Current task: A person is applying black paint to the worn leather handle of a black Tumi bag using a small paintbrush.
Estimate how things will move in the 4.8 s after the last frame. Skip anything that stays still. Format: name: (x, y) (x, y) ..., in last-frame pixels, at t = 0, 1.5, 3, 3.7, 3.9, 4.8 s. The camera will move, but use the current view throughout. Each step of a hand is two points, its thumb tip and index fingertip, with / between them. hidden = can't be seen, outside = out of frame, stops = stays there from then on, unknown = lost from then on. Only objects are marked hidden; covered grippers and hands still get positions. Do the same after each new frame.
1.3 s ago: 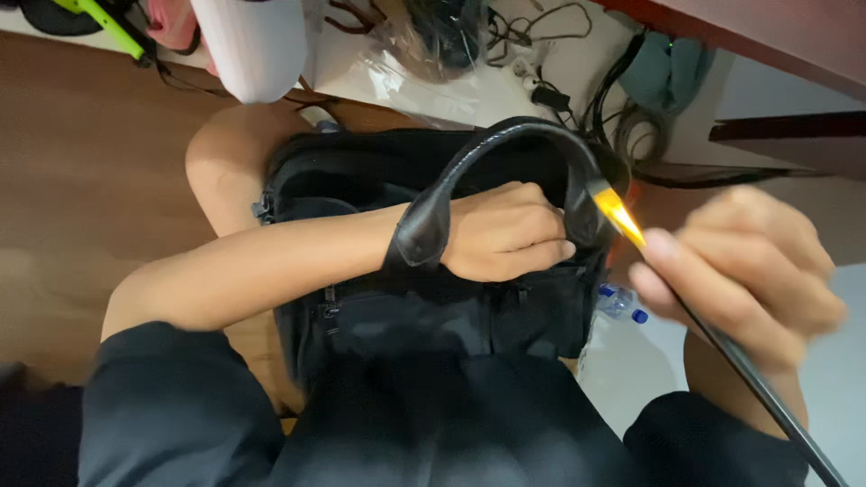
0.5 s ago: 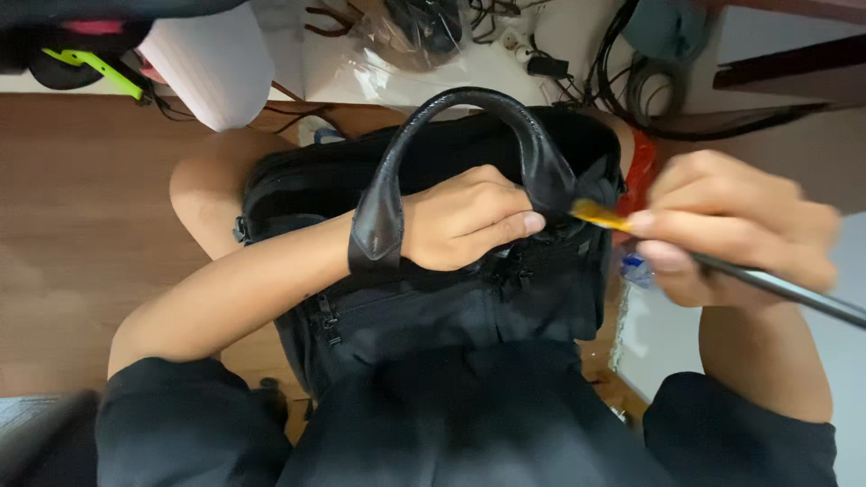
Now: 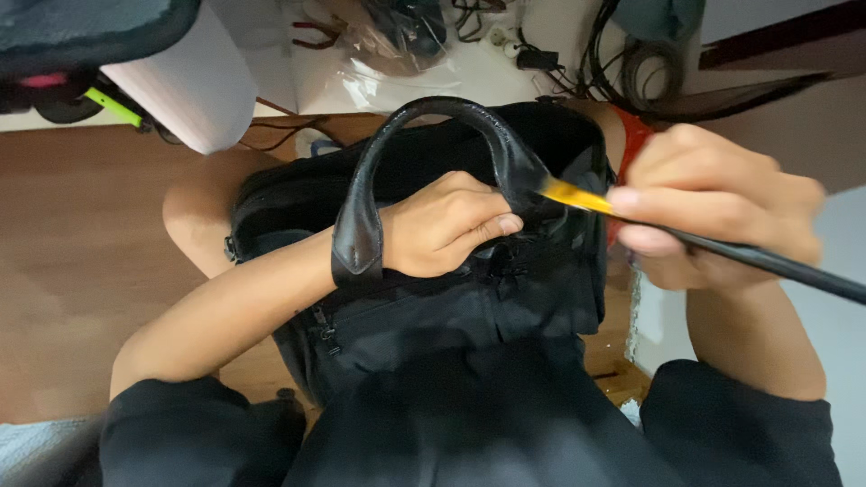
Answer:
black paintbrush with gold ferrule: (690, 238) (661, 213) (660, 237) (743, 163) (729, 163) (681, 130)
black Tumi bag with leather handle: (422, 246) (417, 246) (425, 242) (439, 237) (453, 230) (455, 229)
left hand: (516, 223)/(481, 237) (512, 225)/(493, 234) (508, 224)/(506, 230) (504, 212)/(488, 226) (503, 221)/(491, 233) (496, 230)/(493, 245)
right hand: (625, 228)/(615, 198) (623, 216)/(603, 193) (591, 222)/(568, 199) (727, 179)/(718, 153) (679, 168)/(686, 147) (627, 156)/(618, 144)

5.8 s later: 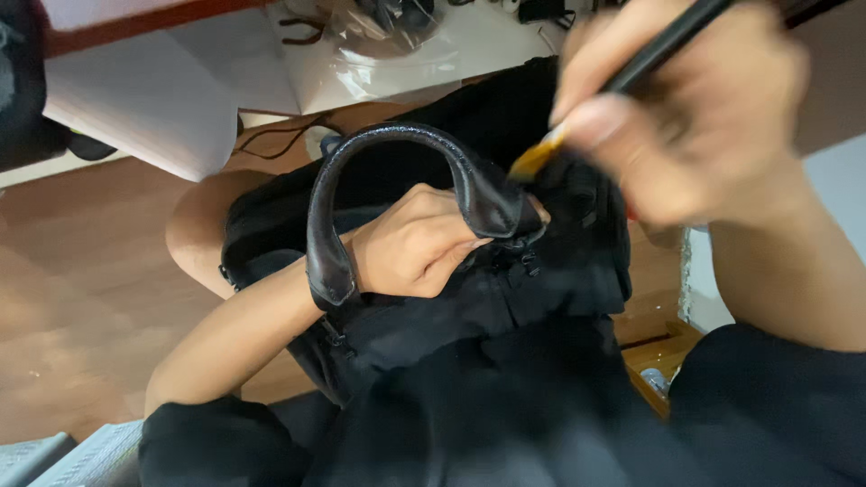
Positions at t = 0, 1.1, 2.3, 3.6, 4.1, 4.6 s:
black paintbrush with gold ferrule: (625, 78) (682, 52) (577, 184) hidden hidden hidden
black Tumi bag with leather handle: (433, 230) (408, 238) (416, 247) (357, 288) (362, 289) (372, 275)
left hand: (480, 239)/(491, 240) (484, 247)/(521, 250) (312, 234)/(361, 205) (337, 361)/(320, 314) (336, 355)/(320, 316) (329, 341)/(306, 293)
right hand: (572, 119)/(566, 112) (684, 113)/(613, 59) (467, 209)/(547, 180) unknown

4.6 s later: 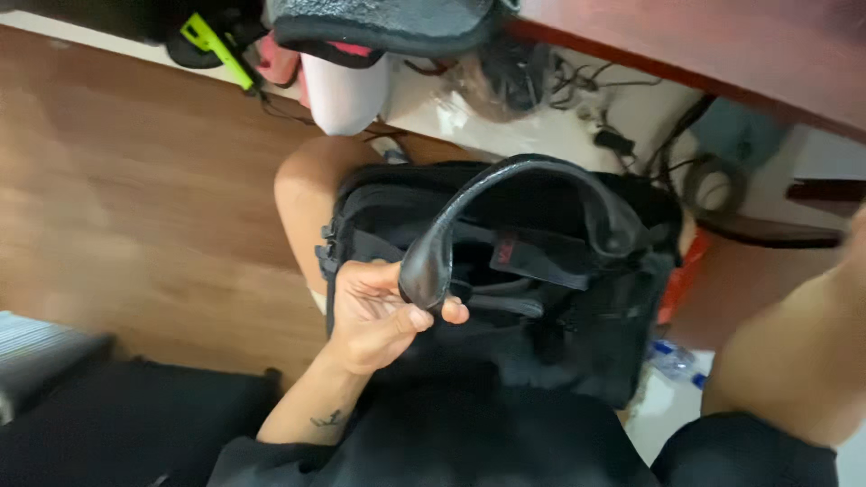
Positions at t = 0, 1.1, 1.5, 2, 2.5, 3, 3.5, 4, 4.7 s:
black paintbrush with gold ferrule: hidden (635, 304) (633, 303) (622, 342) (599, 372) (602, 348) (628, 286) (614, 347) (602, 360)
black Tumi bag with leather handle: (501, 277) (518, 272) (516, 271) (509, 275) (506, 280) (500, 281) (488, 277) (501, 281) (518, 272)
left hand: (433, 316)/(437, 267) (417, 326)/(425, 307) (421, 324)/(430, 314) (426, 329)/(439, 313) (428, 334)/(441, 318) (446, 326)/(454, 311) (444, 324)/(460, 306) (449, 325)/(463, 309) (430, 317)/(436, 307)
right hand: outside/(789, 253) (560, 265)/(571, 246) (559, 263)/(561, 246) (573, 322)/(571, 300) (508, 340)/(519, 308) (520, 342)/(528, 306) (574, 277)/(579, 249) (522, 331)/(523, 317) (528, 334)/(537, 295)

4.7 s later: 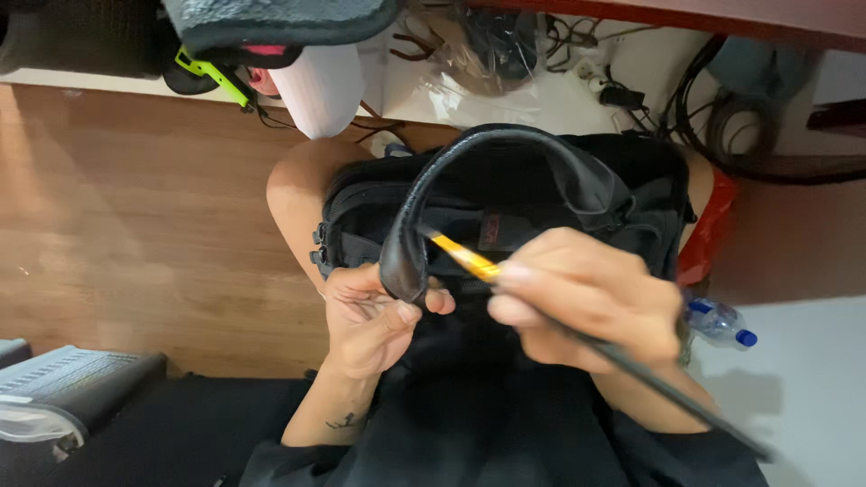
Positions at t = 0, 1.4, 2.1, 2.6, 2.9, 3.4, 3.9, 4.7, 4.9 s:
black paintbrush with gold ferrule: (575, 334) hidden (570, 251) (550, 248) (576, 240) (533, 280) (607, 291) (502, 262) (531, 276)
black Tumi bag with leather handle: (501, 250) (484, 262) (499, 247) (502, 244) (504, 246) (504, 243) (481, 244) (485, 237) (498, 230)
left hand: (415, 307)/(422, 297) (408, 301)/(418, 291) (407, 297)/(411, 267) (405, 298)/(409, 274) (405, 297)/(408, 275) (405, 301)/(405, 281) (413, 301)/(416, 267) (398, 296)/(397, 269) (394, 299)/(395, 279)

